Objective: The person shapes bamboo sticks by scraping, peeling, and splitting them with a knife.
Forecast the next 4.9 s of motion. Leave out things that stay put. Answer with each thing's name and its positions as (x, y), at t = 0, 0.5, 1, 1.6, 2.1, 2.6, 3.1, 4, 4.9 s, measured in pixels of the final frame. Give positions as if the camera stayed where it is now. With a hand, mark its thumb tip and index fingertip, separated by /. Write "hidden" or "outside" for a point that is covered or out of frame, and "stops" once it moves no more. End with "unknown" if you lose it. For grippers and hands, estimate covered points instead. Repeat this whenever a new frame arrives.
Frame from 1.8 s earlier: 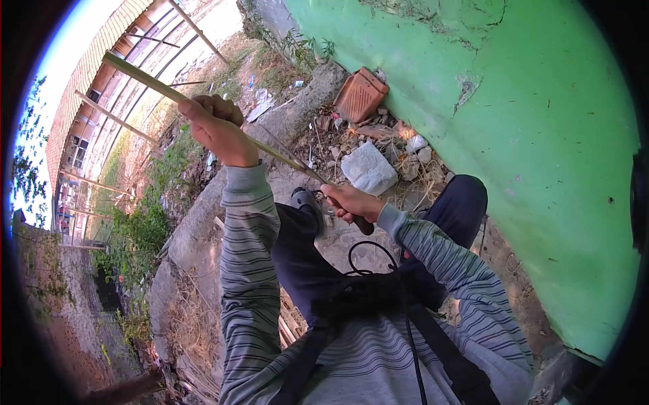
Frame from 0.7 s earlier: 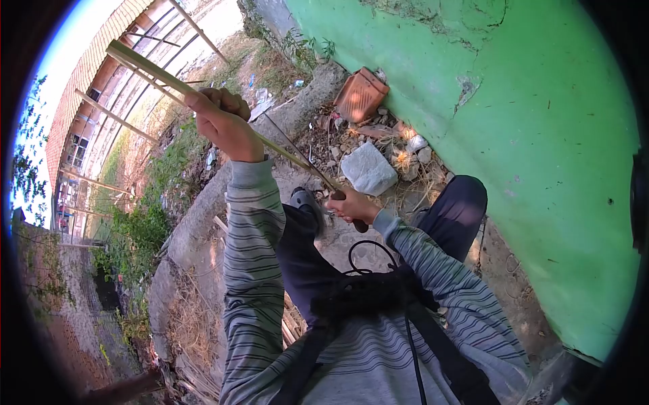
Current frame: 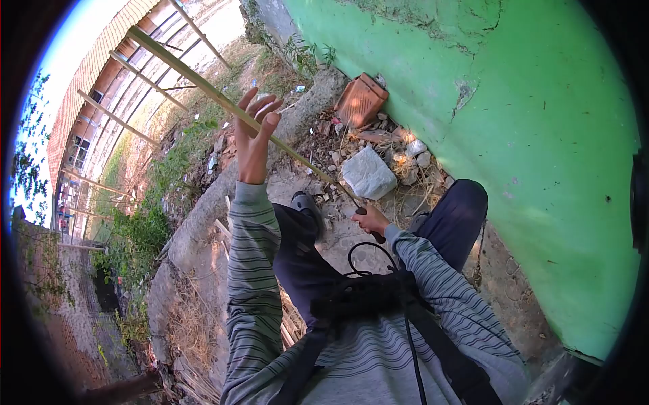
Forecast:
long bamboo strip: (246, 119) (247, 115) (238, 122) (231, 132) (229, 137) (228, 138) (228, 137) (236, 131) (239, 130)
long knife with dark handle: (347, 195) (331, 182) (342, 196) (341, 186) (341, 192) (347, 196) (350, 201) (346, 209) (344, 207)
left hand: (259, 110)/(252, 89) (254, 106)/(277, 125) (244, 112)/(264, 132) (244, 121)/(265, 146) (256, 125)/(270, 144) (271, 132)/(275, 139) (257, 126)/(264, 124) (255, 121)/(258, 121) (254, 125)/(271, 147)
right hand: (351, 217)/(358, 222) (335, 211)/(345, 215) (344, 218)/(350, 224) (349, 220)/(352, 222) (348, 220)/(354, 222) (349, 219)/(353, 223) (350, 222)/(355, 227) (347, 229)/(351, 233) (345, 225)/(350, 228)

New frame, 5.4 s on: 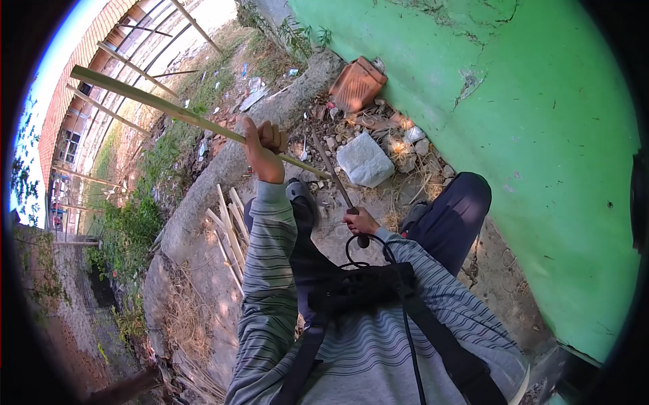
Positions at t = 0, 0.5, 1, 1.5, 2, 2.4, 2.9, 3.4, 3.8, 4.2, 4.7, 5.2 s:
long bamboo strip: (221, 131) (219, 138) (223, 147) (228, 146) (225, 154) (227, 155) (226, 150) (221, 160) (208, 189) (212, 194) (234, 228) (244, 235)
long knife with dark handle: (339, 184) (341, 195) (340, 198) (341, 196) (346, 194) (348, 196) (350, 199) (355, 202) (356, 191) (347, 180) (336, 190) (320, 188)
left hand: (241, 119)/(260, 146) (262, 125)/(263, 146) (256, 132)/(260, 152) (261, 131)/(265, 154) (271, 139)/(273, 161) (276, 144)/(277, 166) (277, 142)/(276, 164) (246, 139)/(260, 155) (199, 161)/(221, 184) (216, 172)/(230, 193) (239, 218)/(245, 226) (248, 224)/(258, 236)

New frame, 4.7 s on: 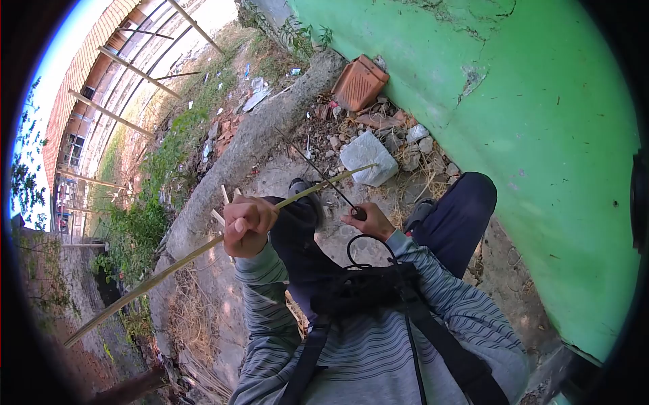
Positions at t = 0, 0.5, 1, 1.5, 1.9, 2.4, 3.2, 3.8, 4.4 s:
long bamboo strip: (233, 232) (243, 239) (237, 245) (229, 247) (223, 221) (250, 241) (240, 248) (223, 252) (251, 268)
long knife with dark handle: (338, 190) (322, 189) (353, 190) (358, 186) (359, 187) (359, 185) (348, 186) (367, 176) (365, 186)
left hand: (237, 222)/(245, 230) (246, 228)/(257, 239) (252, 230)/(258, 241) (249, 233)/(257, 239) (211, 192)/(242, 190) (236, 229)/(270, 238) (230, 227)/(264, 243) (236, 215)/(259, 237) (237, 260)/(252, 271)
right hand: (344, 219)/(354, 223) (344, 221)/(353, 222) (355, 211)/(362, 214) (360, 207)/(367, 209) (361, 207)/(368, 214) (358, 205)/(364, 209) (353, 207)/(359, 209) (369, 207)/(372, 211) (368, 212)/(373, 216)

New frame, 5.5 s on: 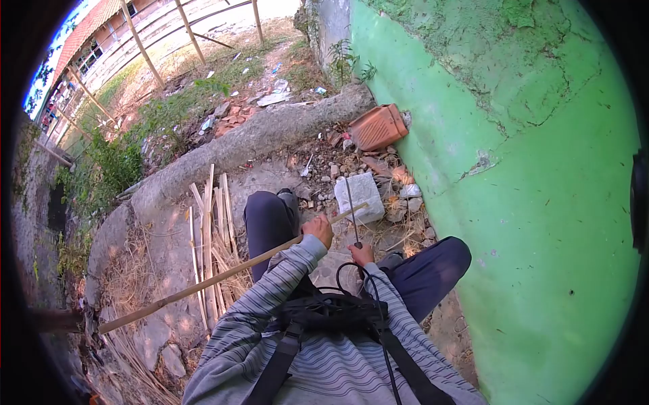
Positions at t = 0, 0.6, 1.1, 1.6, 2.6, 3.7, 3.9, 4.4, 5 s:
long knife with dark handle: (354, 220) (353, 211) (357, 214) (362, 215) (349, 218) (319, 218) stops
left hand: (331, 232)/(320, 223) (319, 231)/(315, 233) (307, 240)/(301, 241) (306, 234)/(303, 234) (319, 225)/(316, 225) (304, 232)/(304, 228) stops
right hand: (348, 245)/(352, 253) (351, 240)/(356, 245) (353, 240)/(356, 244) (354, 240)/(358, 244) (346, 243)/(350, 247) (328, 249)/(334, 249) (330, 249)/(335, 249) (334, 247)/(338, 248) (335, 247)/(339, 249)

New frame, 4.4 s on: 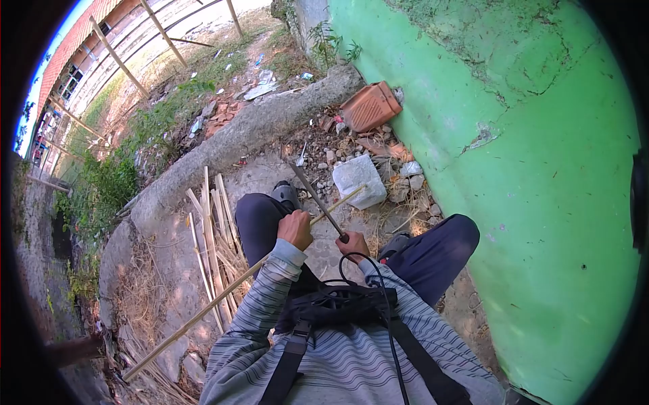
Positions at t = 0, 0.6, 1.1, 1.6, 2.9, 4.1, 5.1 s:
long bamboo strip: (258, 265) (258, 265) (258, 265) (260, 265) (259, 264) (257, 265) (230, 196)
long knife with dark handle: (321, 206) (321, 206) (332, 204) (318, 209) (339, 208) (343, 201) (351, 199)
left hand: (304, 228)/(303, 225) (305, 229)/(303, 226) (307, 228)/(305, 226) (309, 227)/(305, 225) (310, 231)/(308, 229) (309, 229)/(306, 229) (323, 189)/(320, 190)
right hand: (338, 238)/(343, 239) (339, 238)/(344, 238) (344, 235)/(349, 236) (341, 239)/(345, 239) (344, 234)/(349, 235) (351, 234)/(355, 236) (354, 219)/(352, 233)

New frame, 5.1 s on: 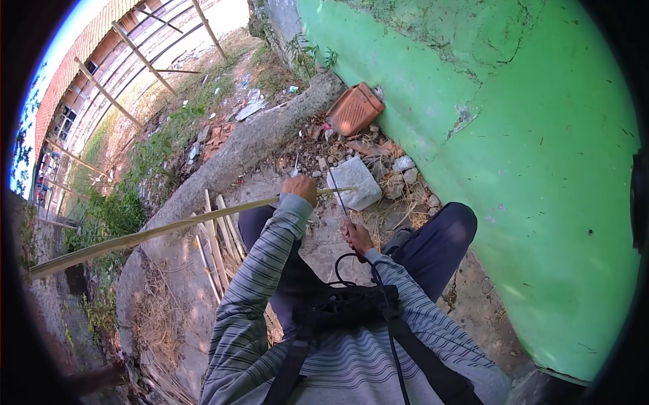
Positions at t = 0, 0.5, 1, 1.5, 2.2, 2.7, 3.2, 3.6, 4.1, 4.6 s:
long bamboo strip: (223, 212) (222, 202) (221, 206) (221, 201) (220, 217) (220, 209) (236, 223) (253, 219) (250, 184) (233, 156)
long knife with dark handle: (341, 200) (349, 205) (338, 199) (352, 205) (344, 203) (347, 206) (338, 205) (362, 195) (373, 173) (357, 184)
left hand: (309, 194)/(307, 195) (308, 192)/(306, 190) (307, 192)/(306, 190) (311, 193)/(308, 188) (308, 201)/(306, 195) (310, 194)/(306, 193) (305, 200)/(302, 196) (292, 208)/(293, 204) (292, 201)/(295, 202) (299, 198)/(304, 195)
right hand: (346, 219)/(348, 234) (353, 217)/(355, 234) (348, 219)/(350, 237) (354, 218)/(357, 233) (351, 218)/(353, 236) (353, 220)/(354, 237) (335, 228)/(342, 235) (351, 214)/(354, 221) (363, 207)/(367, 202) (347, 218)/(350, 220)

